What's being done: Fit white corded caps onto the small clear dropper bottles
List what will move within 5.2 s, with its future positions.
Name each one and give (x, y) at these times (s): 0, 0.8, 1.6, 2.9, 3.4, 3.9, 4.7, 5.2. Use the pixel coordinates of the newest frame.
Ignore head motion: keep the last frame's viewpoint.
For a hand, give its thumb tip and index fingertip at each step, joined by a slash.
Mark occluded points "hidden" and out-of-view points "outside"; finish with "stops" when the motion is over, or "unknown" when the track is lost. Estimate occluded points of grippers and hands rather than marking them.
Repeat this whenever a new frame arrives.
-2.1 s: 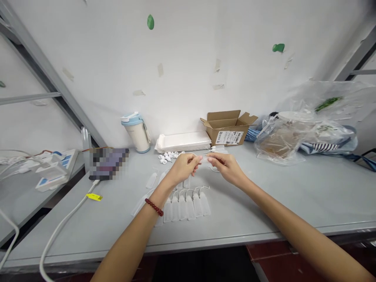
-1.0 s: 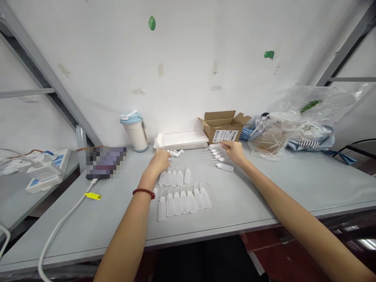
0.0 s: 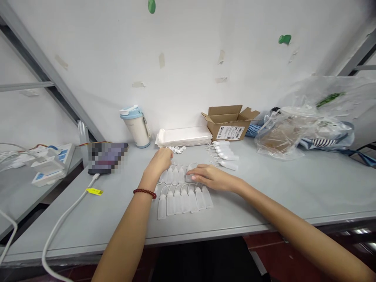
small clear dropper bottle: (189, 175) (200, 165) (200, 162) (207, 156) (210, 155) (208, 158) (208, 152) (208, 154)
small white cap: hidden (189, 152) (196, 156) (199, 154) (202, 153) (201, 157) (202, 152) (202, 153)
left hand: (165, 161)/(171, 159) (189, 152)/(193, 152) (198, 157)/(199, 157) (204, 149)/(197, 149) (206, 152)/(199, 147) (204, 157)/(203, 158) (205, 152)/(202, 149) (208, 151)/(205, 157)
right hand: (193, 177)/(185, 176) (200, 168)/(192, 166) (205, 167)/(202, 171) (212, 149)/(216, 151) (216, 145)/(219, 150) (215, 147)/(214, 152) (209, 153)/(207, 152) (212, 150)/(209, 152)

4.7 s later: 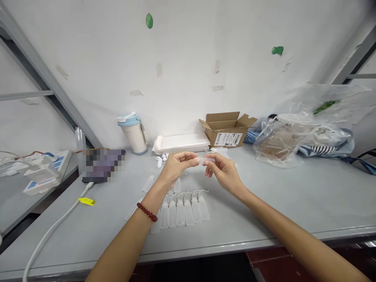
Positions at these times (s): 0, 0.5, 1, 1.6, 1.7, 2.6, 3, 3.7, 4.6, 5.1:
small clear dropper bottle: (204, 161) (204, 162) (208, 163) (205, 160) (205, 161) (209, 164) (212, 155) (222, 151) stops
small white cap: (198, 160) (199, 161) (201, 162) (198, 161) (198, 161) (202, 164) (205, 153) (214, 150) stops
left hand: (201, 160)/(198, 157) (204, 159)/(202, 166) (204, 160)/(201, 169) (199, 154)/(199, 167) (200, 155)/(200, 168) (207, 165)/(201, 169) (188, 155)/(187, 151) (162, 167)/(164, 164) (162, 165)/(168, 160) (181, 161)/(182, 159)
right hand: (205, 161)/(203, 160) (208, 158)/(206, 160) (210, 153)/(215, 174) (210, 158)/(207, 157) (210, 158)/(207, 158) (209, 155)/(211, 165) (216, 151)/(215, 155) (226, 155)/(226, 151) (230, 155)/(225, 149) (221, 161)/(222, 164)

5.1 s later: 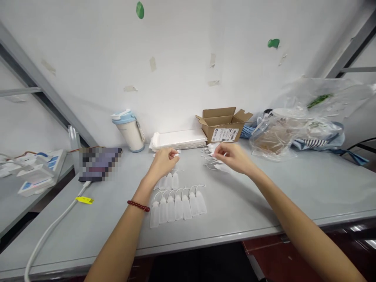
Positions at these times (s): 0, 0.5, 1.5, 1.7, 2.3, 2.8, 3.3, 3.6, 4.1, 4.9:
small clear dropper bottle: (201, 204) (202, 202) (200, 161) (198, 163) (200, 159) (201, 157) (202, 158) (203, 158) (203, 159) (207, 158)
small white cap: (177, 155) (188, 160) (193, 155) (193, 157) (193, 157) (193, 156) (194, 156) (195, 156) (196, 158) (198, 158)
left hand: (178, 157)/(179, 154) (192, 162)/(190, 159) (195, 158)/(192, 152) (196, 159)/(194, 151) (195, 158)/(191, 150) (196, 158)/(193, 153) (198, 156)/(198, 160) (199, 157)/(200, 158) (200, 158)/(200, 160) (202, 159)/(200, 160)
right hand: (217, 155)/(218, 158) (203, 201)/(216, 207) (200, 168)/(199, 171) (199, 168)/(202, 173) (201, 164)/(201, 161) (205, 153)/(207, 165) (206, 152)/(207, 162) (207, 150)/(207, 160) (207, 150)/(205, 158) (209, 147)/(211, 158)

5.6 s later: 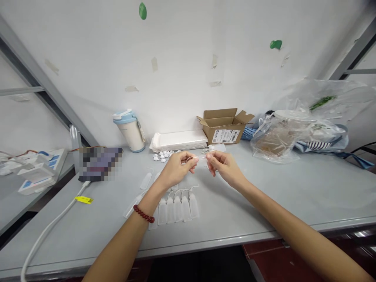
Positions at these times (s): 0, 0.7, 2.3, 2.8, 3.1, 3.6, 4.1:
small clear dropper bottle: (203, 159) (204, 158) (220, 147) (222, 148) (220, 147) stops
small white cap: (196, 159) (197, 157) (212, 147) (213, 148) (212, 147) stops
small white cap: hidden hidden hidden hidden hidden (183, 151) (194, 155)
left hand: (200, 159)/(198, 164) (199, 156)/(196, 167) (170, 157)/(174, 155) (172, 160)/(176, 162) (174, 164)/(178, 164) (185, 152)/(185, 150) (197, 158)/(197, 155)
right hand: (205, 154)/(208, 165) (208, 152)/(210, 165) (222, 148)/(220, 145) (226, 153)/(221, 149) (224, 155)/(222, 151) (209, 175)/(208, 179) (197, 201)/(208, 207)

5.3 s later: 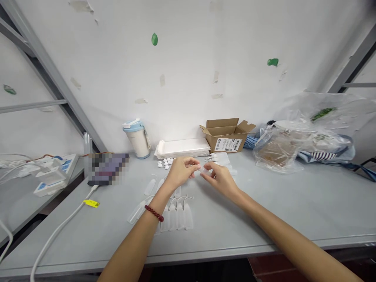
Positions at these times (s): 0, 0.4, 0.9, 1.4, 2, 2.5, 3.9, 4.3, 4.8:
small clear dropper bottle: (201, 171) (201, 171) (203, 172) (204, 172) (209, 164) stops
small white cap: (197, 166) (197, 166) (198, 167) (199, 168) (202, 160) (202, 164) stops
left hand: (202, 166)/(201, 166) (202, 166)/(199, 163) (202, 167)/(199, 162) (203, 167)/(196, 162) (197, 153)/(193, 158) (205, 163)/(203, 170) (205, 168)/(203, 174) (206, 164)/(204, 174) (204, 166)/(204, 173)
right hand: (202, 173)/(204, 171) (203, 175)/(202, 173) (201, 176)/(199, 177) (201, 173)/(202, 176) (206, 167)/(208, 165) (207, 167)/(208, 165) (208, 166)/(211, 170) (209, 162)/(212, 167) (209, 162)/(213, 166)

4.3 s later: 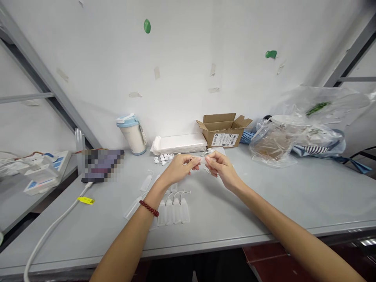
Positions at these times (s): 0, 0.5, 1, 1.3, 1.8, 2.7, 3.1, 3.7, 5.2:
small clear dropper bottle: (204, 161) (204, 161) (227, 147) (226, 152) (219, 150) (219, 150) (219, 150) hidden hidden
small clear dropper bottle: (185, 211) (185, 211) (185, 211) (185, 211) (185, 211) (186, 211) (193, 201) (197, 172) (198, 163)
small white cap: (199, 160) (199, 160) (220, 147) (218, 151) (211, 150) (211, 150) (211, 150) hidden hidden
small white cap: hidden hidden hidden hidden hidden (179, 161) (192, 164) (191, 161) (192, 153)
left hand: (202, 159)/(201, 169) (201, 162)/(200, 168) (161, 164)/(167, 162) (160, 167)/(167, 165) (159, 168)/(166, 168) (179, 164)/(181, 164) (193, 166)/(194, 163) (195, 161)/(193, 159) (195, 156)/(193, 153)
right hand: (205, 157)/(209, 162) (205, 157)/(209, 161) (224, 147)/(226, 147) (225, 153)/(224, 151) (223, 162)/(223, 158) (188, 212)/(182, 209) (189, 198)/(187, 201) (198, 174)/(191, 174) (201, 164)/(205, 165)

